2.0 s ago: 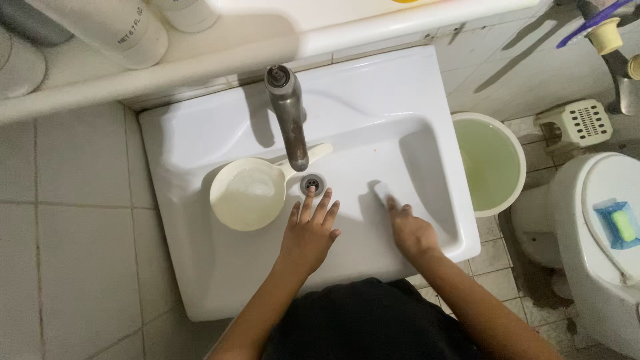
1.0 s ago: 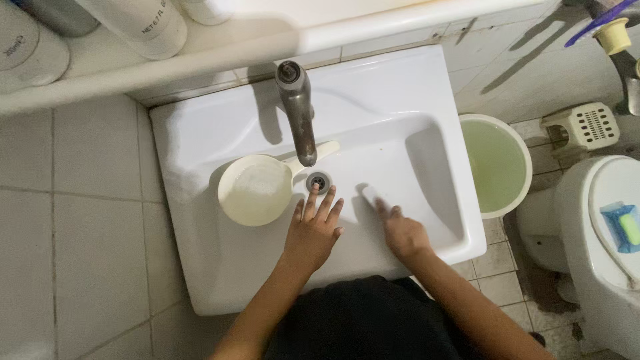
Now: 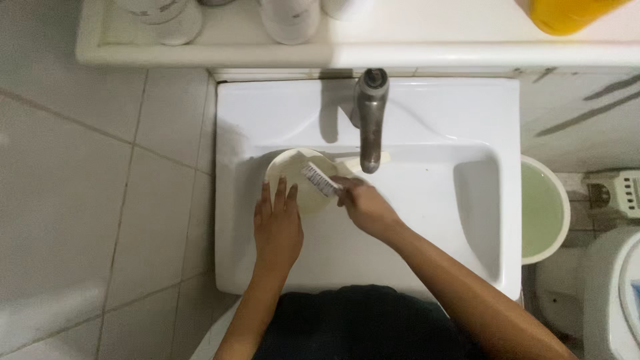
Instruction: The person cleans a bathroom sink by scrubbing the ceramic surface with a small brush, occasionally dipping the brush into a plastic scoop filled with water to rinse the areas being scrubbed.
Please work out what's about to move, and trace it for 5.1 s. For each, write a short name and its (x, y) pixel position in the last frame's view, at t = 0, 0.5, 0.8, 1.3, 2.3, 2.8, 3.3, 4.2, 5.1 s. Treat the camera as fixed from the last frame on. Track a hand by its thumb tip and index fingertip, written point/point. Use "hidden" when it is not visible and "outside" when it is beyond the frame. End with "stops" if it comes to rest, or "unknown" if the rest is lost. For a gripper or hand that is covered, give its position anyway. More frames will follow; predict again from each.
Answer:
small white scrub brush: (323, 181) (311, 179) (297, 191) (334, 192) (433, 206) (424, 200) (409, 190) (427, 186) (419, 179)
left hand: (294, 211)/(292, 187) (287, 213)/(282, 191) (284, 214)/(283, 190) (301, 213)/(300, 189) (368, 235)/(379, 210) (376, 223)/(385, 199) (382, 216)/(386, 185) (380, 217)/(379, 183) (378, 215)/(377, 183)
right hand: (341, 194)/(331, 177) (316, 196)/(316, 186) (310, 195)/(295, 185) (352, 207)/(347, 193) (431, 234)/(441, 205) (432, 227)/(426, 199) (420, 218)/(412, 193) (435, 210)/(431, 186) (430, 199)/(419, 180)

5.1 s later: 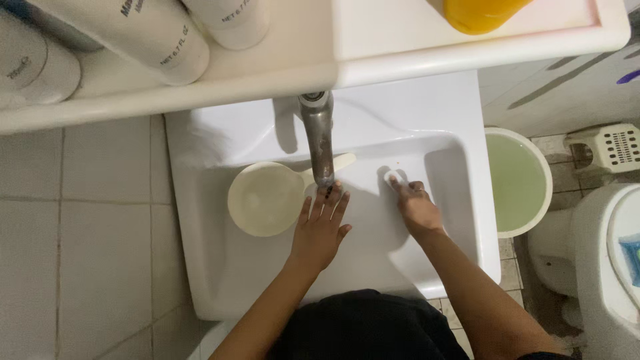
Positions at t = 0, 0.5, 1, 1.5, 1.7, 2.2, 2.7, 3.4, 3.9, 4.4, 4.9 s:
small white scrub brush: (393, 179) (357, 197) (393, 177) (410, 163) (398, 165) (350, 177) (414, 170) (350, 180) (378, 175) (419, 169) (367, 170)
left hand: (349, 226)/(345, 193) (347, 227)/(343, 193) (342, 224)/(338, 190) (343, 221)/(337, 187) (343, 222)/(336, 186) (340, 222)/(334, 189) (336, 226)/(330, 194) stops
right hand: (406, 199)/(393, 179) (372, 216)/(360, 197) (399, 199)/(393, 179) (408, 182)/(411, 161) (397, 178)/(396, 161) (360, 196)/(350, 178) (413, 190)/(411, 166) (354, 181)/(363, 187) (384, 175)/(384, 175) (417, 192)/(419, 166) (376, 188)/(365, 169)

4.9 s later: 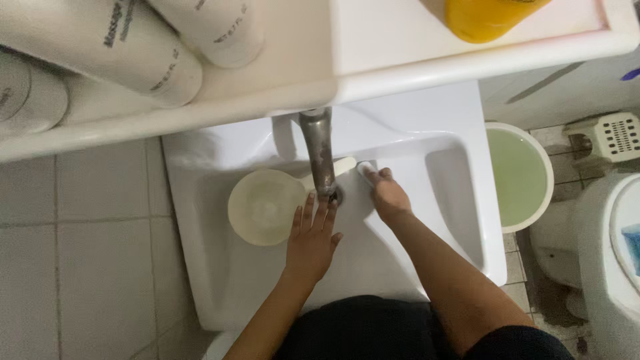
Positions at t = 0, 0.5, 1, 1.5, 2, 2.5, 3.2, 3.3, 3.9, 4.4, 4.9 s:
small white scrub brush: (367, 172) (348, 197) (303, 220) (288, 215) (273, 210) (402, 230) (418, 224) (413, 221) (390, 225) (356, 229) (387, 214)
left hand: (341, 234)/(333, 202) (333, 237)/(323, 203) (285, 242)/(267, 213) (271, 248)/(248, 222) (281, 246)/(260, 213) (330, 260)/(322, 223) (356, 277)/(352, 239) (354, 275)/(351, 237) (352, 277)/(344, 238) (341, 275)/(332, 238) (335, 271)/(324, 235)
right hand: (376, 190)/(365, 171) (350, 199)/(352, 185) (302, 229)/(293, 208) (277, 211)/(267, 200) (291, 233)/(280, 203) (400, 242)/(407, 219) (423, 240)/(413, 218) (417, 237)/(412, 219) (398, 236)/(398, 227) (369, 241)/(356, 220) (402, 224)/(403, 220)

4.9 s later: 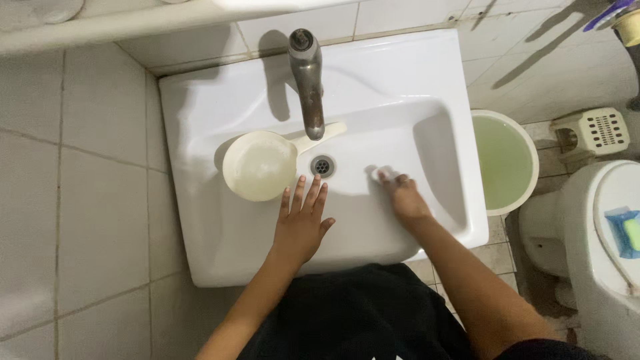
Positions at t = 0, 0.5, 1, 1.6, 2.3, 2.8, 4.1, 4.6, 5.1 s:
small white scrub brush: (383, 176) (345, 186) (375, 167) (346, 170) (352, 147) (345, 153) (360, 134) (417, 131) (432, 180)
left hand: (333, 220)/(323, 185) (332, 220)/(322, 184) (331, 213)/(321, 178) (334, 201)/(324, 167) (332, 199)/(322, 166) (333, 194)/(322, 161) (335, 196)/(325, 163) (334, 198)/(325, 165) (333, 204)/(323, 170)
right hand: (398, 182)/(399, 183) (363, 196)/(347, 177) (373, 162)/(393, 170) (354, 168)/(367, 177) (365, 160)/(351, 146) (356, 169)/(346, 156) (371, 155)/(356, 131) (417, 146)/(414, 125) (431, 199)/(437, 185)

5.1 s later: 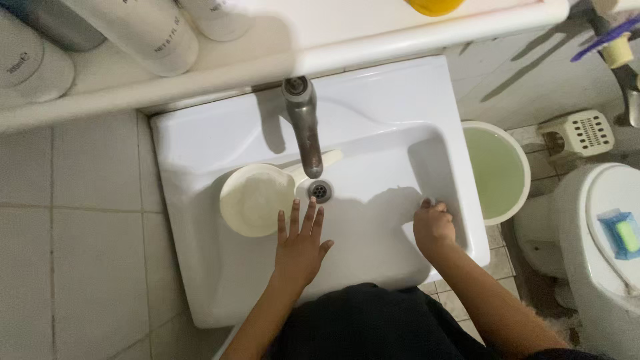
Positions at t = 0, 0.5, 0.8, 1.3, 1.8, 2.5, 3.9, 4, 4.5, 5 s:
small white scrub brush: (428, 203) (441, 238) (434, 232) (398, 246) (403, 230) (422, 215) (387, 212) (397, 205) (374, 178) (376, 179)
left hand: (332, 242)/(320, 207) (343, 257)/(331, 222) (350, 265)/(341, 228) (354, 273)/(345, 235) (350, 276)/(341, 239) (348, 273)/(339, 236) (338, 262)/(327, 226) (334, 262)/(322, 226) (326, 250)/(314, 215) (329, 243)/(319, 208)
right hand: (429, 222)/(433, 208) (452, 248)/(441, 231) (449, 252)/(448, 231) (422, 269)/(413, 244) (419, 242)/(413, 225) (436, 238)/(439, 225) (409, 232)/(387, 209) (417, 219)/(407, 201) (391, 204)/(389, 175) (398, 198)/(381, 172)

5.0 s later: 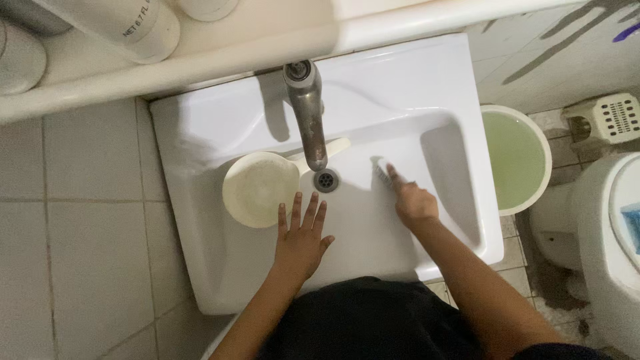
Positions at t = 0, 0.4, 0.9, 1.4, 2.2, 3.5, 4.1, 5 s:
small white scrub brush: (386, 171) (346, 171) (404, 154) (357, 156) (425, 146) (274, 199) (273, 187) (385, 211)
cream plastic water scoop: (262, 189) (262, 189) (262, 189) (262, 189) (262, 189) (262, 189) (265, 188) (286, 187)
left hand: (334, 237)/(325, 201) (333, 236)/(326, 199) (333, 234)/(324, 199) (334, 234)/(326, 198) (336, 237)/(329, 201) (272, 239)/(250, 212) (249, 218)/(221, 201) (273, 220)/(240, 201)
right hand: (408, 192)/(391, 165) (371, 192)/(359, 164) (410, 167)/(411, 142) (375, 179)/(369, 149) (433, 172)/(424, 143) (280, 210)/(284, 187) (281, 207)/(273, 190) (395, 228)/(402, 212)

